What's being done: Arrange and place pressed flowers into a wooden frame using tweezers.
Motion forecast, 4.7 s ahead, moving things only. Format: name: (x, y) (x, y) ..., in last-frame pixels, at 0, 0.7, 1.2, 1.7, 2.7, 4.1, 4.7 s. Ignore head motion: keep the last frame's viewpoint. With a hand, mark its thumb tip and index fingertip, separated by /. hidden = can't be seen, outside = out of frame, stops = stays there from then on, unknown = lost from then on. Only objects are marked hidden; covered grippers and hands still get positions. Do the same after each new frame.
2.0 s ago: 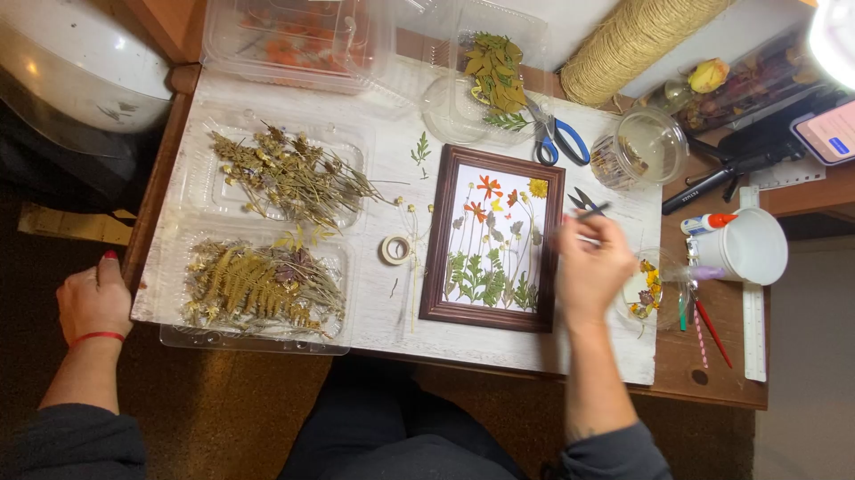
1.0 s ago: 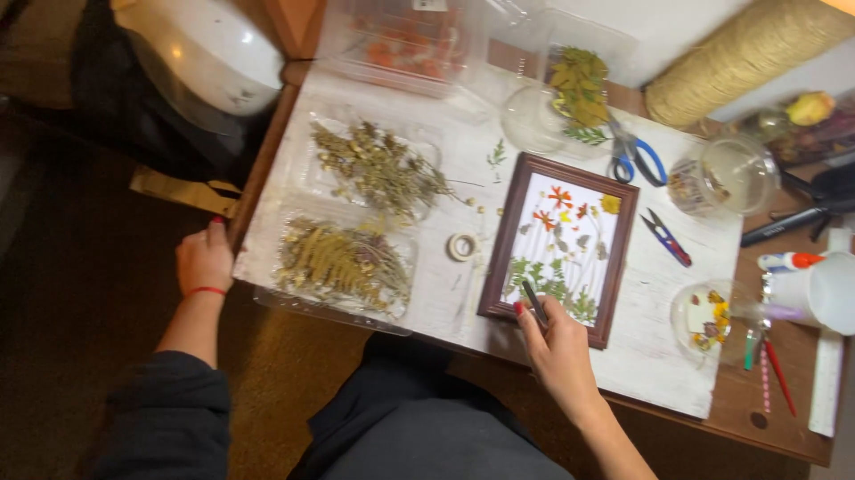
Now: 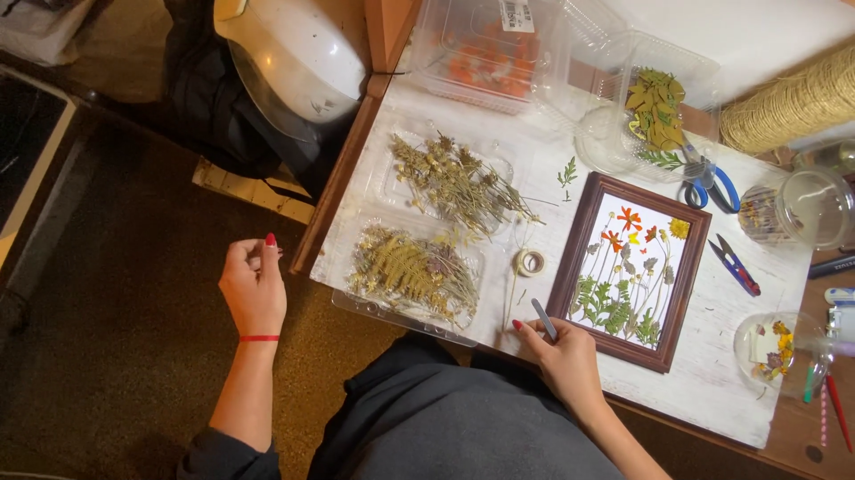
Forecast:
metal tweezers: (544, 320) (438, 245) (379, 252) (386, 250) (407, 256) (406, 238) (435, 233)
left hand: (271, 241)/(269, 249) (356, 302)/(354, 304) (362, 309)/(373, 310) (363, 313)/(375, 314) (366, 316)/(374, 317) (342, 311)/(352, 312) (399, 278)/(406, 276)
right hand: (523, 326)/(525, 334) (425, 261)/(419, 257) (379, 266)/(383, 250) (384, 263)/(390, 253) (403, 271)/(408, 260) (399, 251)/(401, 249) (422, 243)/(426, 239)

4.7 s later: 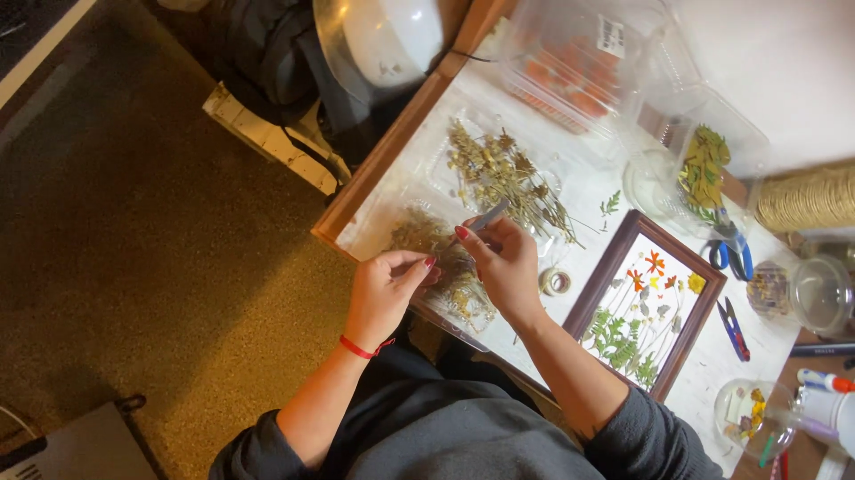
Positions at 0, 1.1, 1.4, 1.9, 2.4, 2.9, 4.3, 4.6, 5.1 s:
metal tweezers: (478, 224) (661, 330) (694, 304) (676, 302) (674, 301) (678, 302) (681, 301) (708, 300) (661, 282)
left hand: (428, 263)/(434, 261) (593, 343)/(597, 343) (583, 350)/(586, 343) (580, 352)/(581, 348) (576, 351)/(579, 345) (580, 351)/(582, 344) (642, 386)/(646, 323) (639, 387)/(641, 322) (562, 405)/(561, 389)
right hand: (464, 231)/(465, 228) (650, 332)/(647, 327) (682, 308)/(685, 316) (665, 304)/(668, 316) (664, 304)/(668, 313) (666, 303)/(669, 315) (670, 303)/(671, 309) (690, 301)/(690, 304) (655, 294)/(655, 282)

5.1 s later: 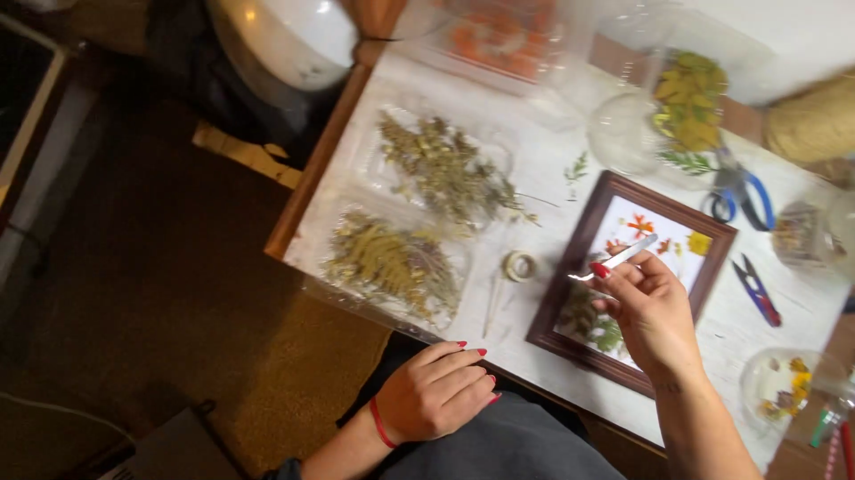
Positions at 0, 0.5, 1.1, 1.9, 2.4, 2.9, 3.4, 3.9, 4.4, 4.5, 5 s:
metal tweezers: (617, 260) (460, 238) (368, 191) (366, 183) (373, 191) (376, 199) (382, 199) (363, 195) (312, 192) stops
left hand: (493, 400)/(489, 383) (386, 370)/(375, 357) (344, 363)/(334, 351) (339, 360)/(329, 347) (337, 362)/(329, 349) (326, 350)/(317, 339) (333, 338)/(326, 322) (337, 336)/(331, 320) stops
right hand: (611, 274)/(612, 260) (448, 254)/(456, 236) (360, 208)/(365, 189) (359, 196)/(369, 181) (365, 207)/(374, 193) (375, 208)/(375, 195) (375, 210)/(382, 201) (358, 206)/(363, 190) (311, 202)/(319, 196) stops

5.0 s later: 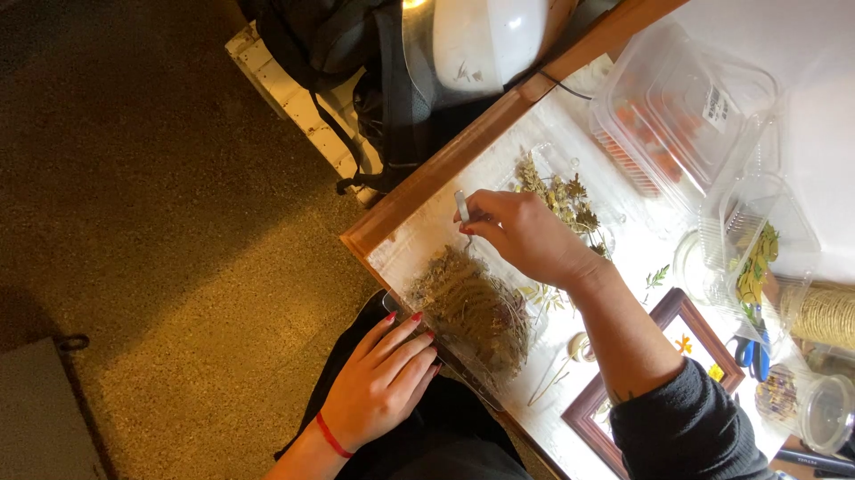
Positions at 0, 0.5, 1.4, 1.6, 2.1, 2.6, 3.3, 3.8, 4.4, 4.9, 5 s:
metal tweezers: (465, 216) (535, 206) (690, 353) (675, 349) (652, 347) (656, 348) (656, 348) (671, 355) (664, 350) stops
left hand: (432, 370)/(431, 349) (442, 373)/(441, 357) (570, 447)/(583, 431) (597, 446)/(609, 421) (599, 449)/(613, 396) (596, 456)/(612, 390) (595, 456)/(611, 388) (600, 468)/(619, 397) (604, 463)/(615, 390) stops
right hand: (462, 230)/(465, 221) (530, 215)/(531, 210) (677, 365)/(691, 352) (666, 364)/(683, 347) (651, 362)/(666, 345) (651, 359)/(666, 346) (651, 362)/(664, 347) (667, 367)/(677, 349) (660, 360)/(672, 349) stops

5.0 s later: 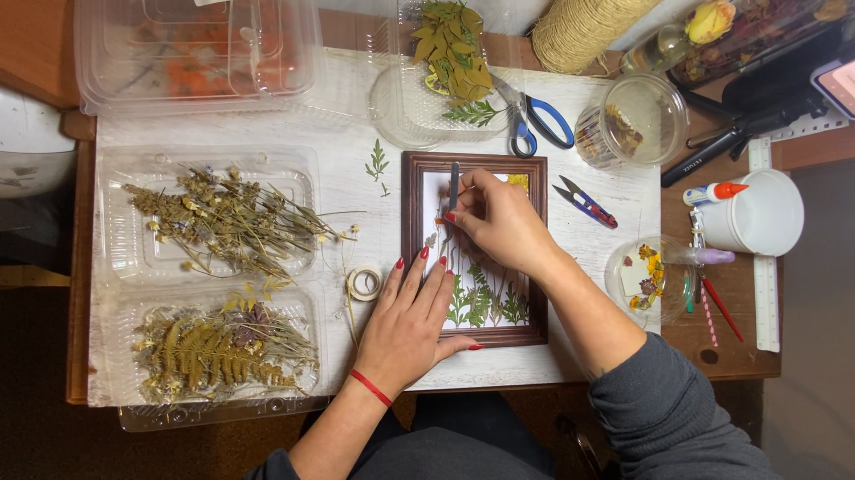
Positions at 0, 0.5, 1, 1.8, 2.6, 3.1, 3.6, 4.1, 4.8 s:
metal tweezers: (452, 204) (526, 210) (622, 222) (559, 203) (221, 266) (217, 290) (365, 355) (362, 352) (303, 356)
left hand: (477, 347)/(445, 274) (460, 394)/(427, 311) (420, 431)/(399, 396) (381, 455)/(353, 433) (159, 451)/(121, 439) (150, 436)/(110, 403) (235, 380)/(237, 361) (261, 367)/(254, 363) (251, 363)/(234, 331)
right hand: (456, 217)/(462, 198) (520, 229)/(529, 211) (613, 234)/(621, 210) (548, 223)/(552, 193) (223, 291)/(215, 270) (215, 316)/(211, 291) (351, 368)/(359, 350) (348, 364)/(356, 347) (301, 369)/(296, 349)

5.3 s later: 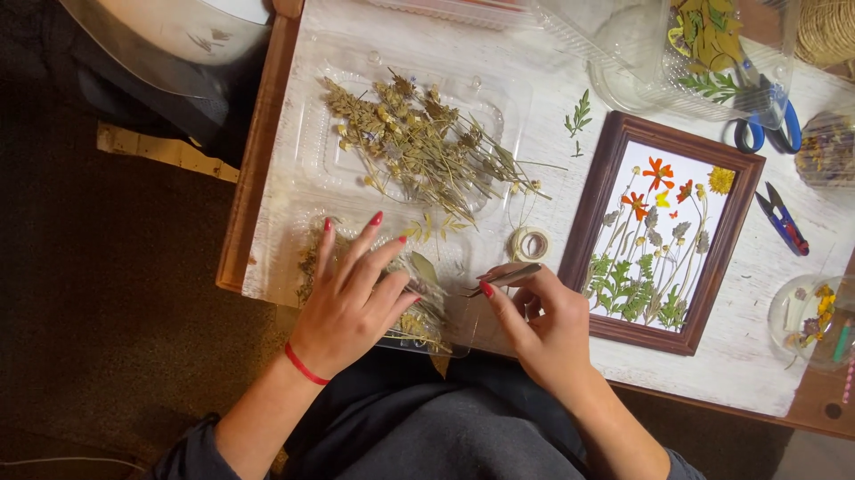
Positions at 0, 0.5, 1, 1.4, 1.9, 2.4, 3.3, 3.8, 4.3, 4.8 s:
metal tweezers: (505, 279) (506, 282) (518, 274) (523, 278) (512, 281) (447, 275) (392, 315) (417, 269) (399, 294) (419, 266)
bunch of dried ferns and sprigs: (379, 287) (371, 286) (377, 283) (380, 277) (393, 266) (370, 252) stops
left hand: (418, 297)/(397, 280) (388, 317)/(384, 315) (407, 282)/(397, 274) (381, 324)/(380, 297) (371, 297)/(379, 257) (346, 293)/(341, 276) (305, 317)/(296, 312) (310, 318)/(304, 310) (307, 318)/(301, 310) (305, 321)/(297, 315)
right hand: (493, 289)/(498, 275) (492, 292)/(497, 276) (503, 284)/(510, 266) (511, 288)/(515, 272) (500, 293)/(507, 275) (442, 290)/(433, 271) (382, 321)/(378, 306) (404, 286)/(409, 279) (392, 303)/(390, 291) (410, 282)/(413, 269)

